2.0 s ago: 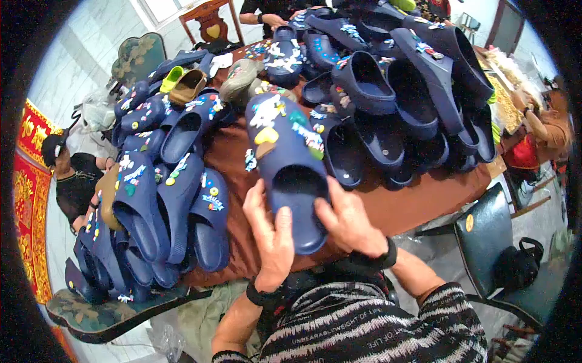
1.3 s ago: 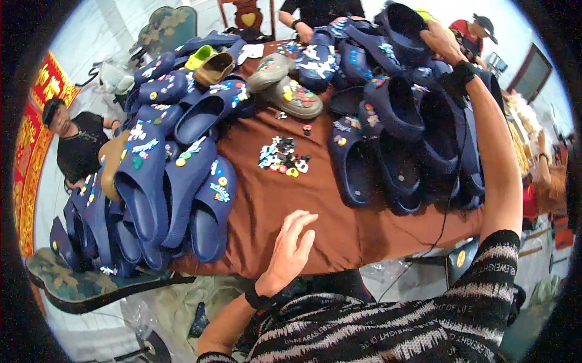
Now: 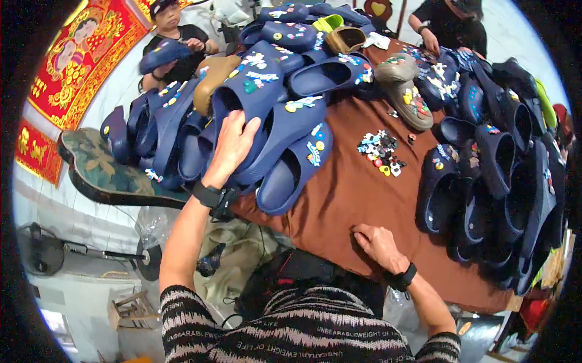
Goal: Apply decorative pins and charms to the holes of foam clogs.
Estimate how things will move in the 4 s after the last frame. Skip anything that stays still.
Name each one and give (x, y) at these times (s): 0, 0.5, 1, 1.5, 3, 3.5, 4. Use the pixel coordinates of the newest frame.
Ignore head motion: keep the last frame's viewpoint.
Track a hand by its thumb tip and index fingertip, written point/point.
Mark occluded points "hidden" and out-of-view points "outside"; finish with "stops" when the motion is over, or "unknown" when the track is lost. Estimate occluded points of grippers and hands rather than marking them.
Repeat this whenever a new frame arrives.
navy foam clog with charms: (246, 102) (289, 105) (353, 218) (360, 222) (362, 221) (362, 217) hidden
white rabbit charm: (255, 61) (303, 47) (379, 185) (381, 186) (381, 186) (381, 183) (381, 179)
blue and white lettering charm: (262, 77) (308, 85) (379, 211) (378, 214) hidden hidden hidden
round yellow charm: (233, 74) (264, 68) (358, 191) stops
green charm: (249, 87) (283, 107) (368, 222) (375, 223) stops
small pink and white charm: hidden (299, 101) (373, 220) (378, 219) stops
left hand: (255, 122)/(249, 113) (290, 164)/(293, 147) (352, 254)/(350, 239) (354, 231)/(356, 206) (359, 246)/(365, 211) (358, 246)/(362, 210) unknown
right hand: (358, 234)/(356, 230) (358, 235)/(357, 232) (389, 224)/(388, 217) (387, 223)/(388, 215) (382, 167)/(387, 161) (369, 181)/(377, 175) (386, 178)/(383, 179)

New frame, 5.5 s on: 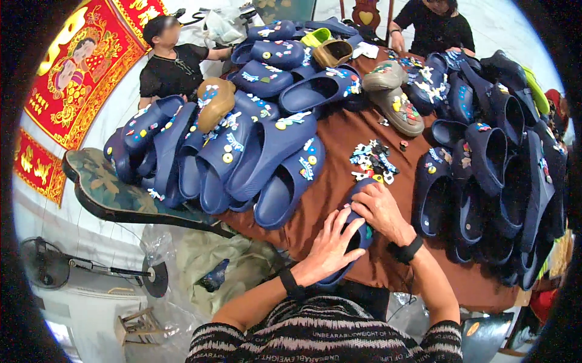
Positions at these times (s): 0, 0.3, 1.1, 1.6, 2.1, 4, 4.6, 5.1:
left hand: (362, 252)/(361, 220) (362, 251)/(361, 219) (357, 249)/(357, 218) (354, 248)/(352, 216) (355, 248)/(355, 216) (350, 268)/(352, 231) stops
right hand: (355, 208)/(357, 202) (354, 206)/(359, 201) (365, 163)/(369, 168) (359, 198)/(365, 188) (355, 193)/(359, 186) (370, 200)/(380, 198) (375, 176)/(383, 182) (371, 230)/(370, 215)

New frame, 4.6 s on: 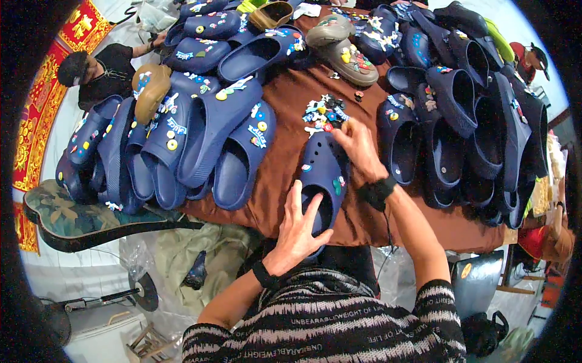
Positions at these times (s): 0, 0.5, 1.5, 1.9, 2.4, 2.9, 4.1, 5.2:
green charm: (337, 187) (337, 187) (341, 187) (347, 181) (354, 175) hidden hidden hidden
left hand: (328, 232)/(321, 195) (328, 232)/(321, 197) (328, 229)/(320, 195) (329, 230)/(321, 198) (330, 229)/(320, 197) (330, 230)/(320, 200) (321, 192)/(315, 160) (325, 204)/(296, 158)
right hand: (335, 131)/(345, 136) (341, 188)/(337, 173) (346, 177)/(348, 184) (336, 175)/(346, 175) (361, 161)/(356, 163) (342, 124)/(346, 132) (341, 187)/(340, 175) (308, 155)/(307, 153)

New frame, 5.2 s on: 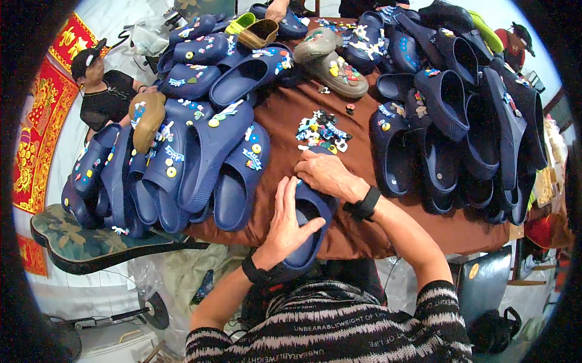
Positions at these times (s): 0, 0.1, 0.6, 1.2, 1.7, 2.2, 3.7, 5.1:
white rabbit charm: hidden hidden hidden hidden hidden hidden (326, 145) (319, 169)
left hand: (322, 221)/(291, 178) (327, 228)/(297, 181) (325, 228)/(300, 182) (325, 227)/(301, 185) (327, 227)/(303, 186) unknown
right hand: (303, 173)/(302, 172) (301, 178)/(301, 176) (300, 188)/(298, 181) (306, 154)/(308, 155) (356, 129)/(352, 125) (324, 145)/(333, 127) (341, 142)/(341, 147) (332, 173)/(325, 159)

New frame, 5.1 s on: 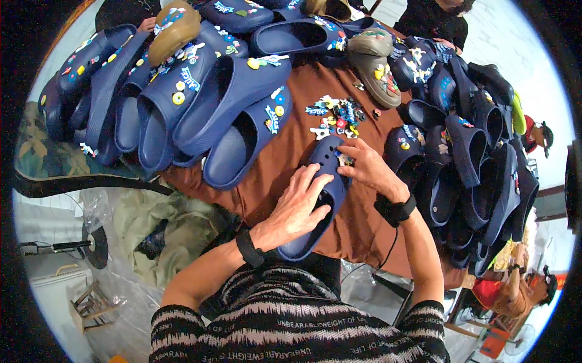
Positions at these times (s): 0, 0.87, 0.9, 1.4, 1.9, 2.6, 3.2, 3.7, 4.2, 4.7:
yellow heart charm: hidden hidden hidden hidden hidden hidden (366, 150) (354, 169) (349, 167) (347, 167)
right hand: (343, 166)/(340, 150) (349, 156)/(353, 154) (348, 156)/(352, 155) (350, 166)/(344, 158) (350, 161)/(347, 155) (355, 126)/(362, 130) (363, 144)/(357, 149) (350, 162)/(348, 171) (344, 164)/(347, 180) (343, 163)/(352, 172)

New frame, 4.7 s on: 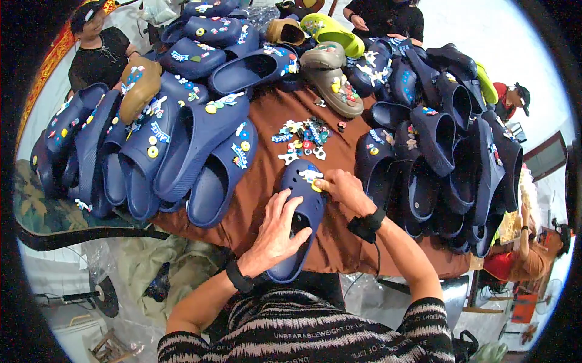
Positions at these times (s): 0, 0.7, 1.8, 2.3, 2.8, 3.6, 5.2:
right hand: (316, 182)/(328, 188) (326, 191)/(324, 182) (322, 190)/(324, 188) (322, 200)/(320, 194) (343, 142)/(342, 138) (324, 114)/(324, 110) (328, 151)/(324, 150)

